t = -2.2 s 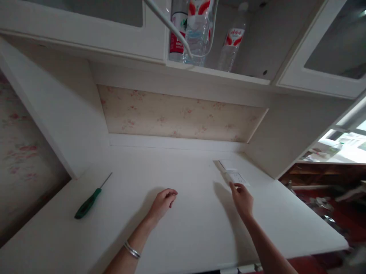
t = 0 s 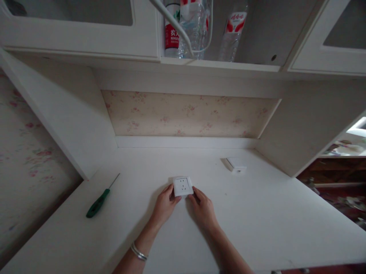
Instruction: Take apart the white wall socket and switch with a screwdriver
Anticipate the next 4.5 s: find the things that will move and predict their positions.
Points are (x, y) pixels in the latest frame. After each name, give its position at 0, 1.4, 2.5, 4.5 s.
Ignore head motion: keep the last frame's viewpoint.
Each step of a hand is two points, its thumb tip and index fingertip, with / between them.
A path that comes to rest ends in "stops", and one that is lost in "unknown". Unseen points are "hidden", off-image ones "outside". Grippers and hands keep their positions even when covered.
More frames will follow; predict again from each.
white square socket cover frame: (183, 186) (182, 186) (182, 184) (127, 155)
left hand: (180, 197)/(178, 183) (177, 197)/(178, 182) (178, 194)/(177, 181) (117, 163)/(117, 161)

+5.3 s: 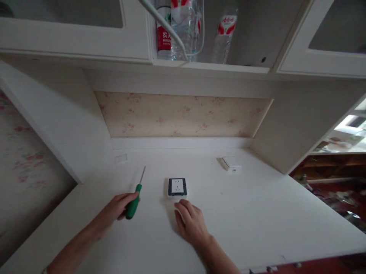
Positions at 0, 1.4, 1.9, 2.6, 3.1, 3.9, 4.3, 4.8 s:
green-handled screwdriver: (136, 196) (190, 170) (189, 169) (182, 170) (182, 166) (185, 168) stops
left hand: (140, 194)/(139, 204) (177, 198)/(172, 179) stops
right hand: (178, 215)/(173, 206) (197, 154)/(192, 163) (195, 154)/(191, 163) (179, 159)/(178, 167) (180, 152)/(180, 158) (181, 159)/(189, 160) (183, 168)/(185, 162) (183, 171)/(184, 164)

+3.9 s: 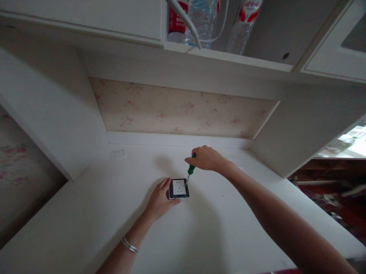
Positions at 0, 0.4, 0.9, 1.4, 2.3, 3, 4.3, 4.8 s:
right hand: (187, 160)/(194, 161) (189, 170)/(190, 164) (189, 173)/(189, 166) (187, 168)/(188, 161) (186, 162)/(189, 158) (184, 161)/(188, 159) (188, 164)/(190, 165) (190, 170)/(185, 161)

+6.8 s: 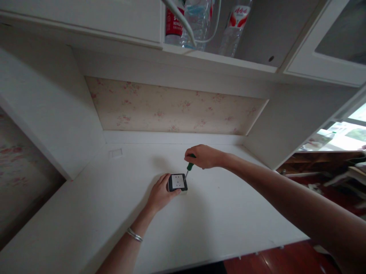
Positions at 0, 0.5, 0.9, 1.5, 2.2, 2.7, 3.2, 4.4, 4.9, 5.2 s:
green-handled screwdriver: (190, 166) (189, 165) (187, 166) (188, 163) (174, 165) (170, 167) stops
right hand: (188, 160)/(187, 161) (188, 164)/(184, 158) (185, 161)/(185, 160) (190, 159)/(187, 157) (176, 162)/(172, 159) (164, 159)/(166, 157) (163, 163)/(159, 161) (171, 164)/(161, 163) (165, 162)/(158, 159) (162, 161)/(165, 159)

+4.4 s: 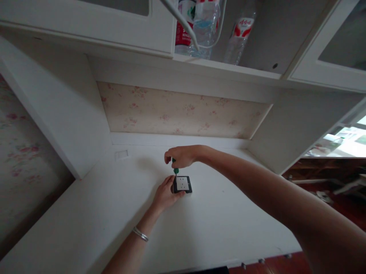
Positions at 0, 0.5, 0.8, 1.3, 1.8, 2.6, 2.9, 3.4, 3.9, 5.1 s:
right hand: (177, 166)/(167, 164) (171, 164)/(164, 161) (168, 162)/(171, 161) (170, 161)/(167, 158) (173, 166)/(165, 163) (172, 167)/(166, 160) (171, 168)/(163, 162) (167, 163)/(168, 162) (170, 168)/(164, 163) (171, 170)/(163, 165)

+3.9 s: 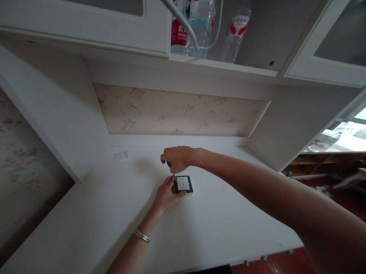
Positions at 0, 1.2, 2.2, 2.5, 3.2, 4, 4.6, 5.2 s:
green-handled screwdriver: (171, 167) (172, 168) (171, 169) (171, 169) (174, 169) (176, 170) (174, 169) (198, 169)
right hand: (169, 168)/(163, 163) (171, 170)/(163, 165) (171, 172)/(163, 167) (170, 171)/(164, 167) (175, 171)/(167, 168) (169, 166)/(170, 162) (180, 168)/(170, 170) (203, 165)/(198, 165)

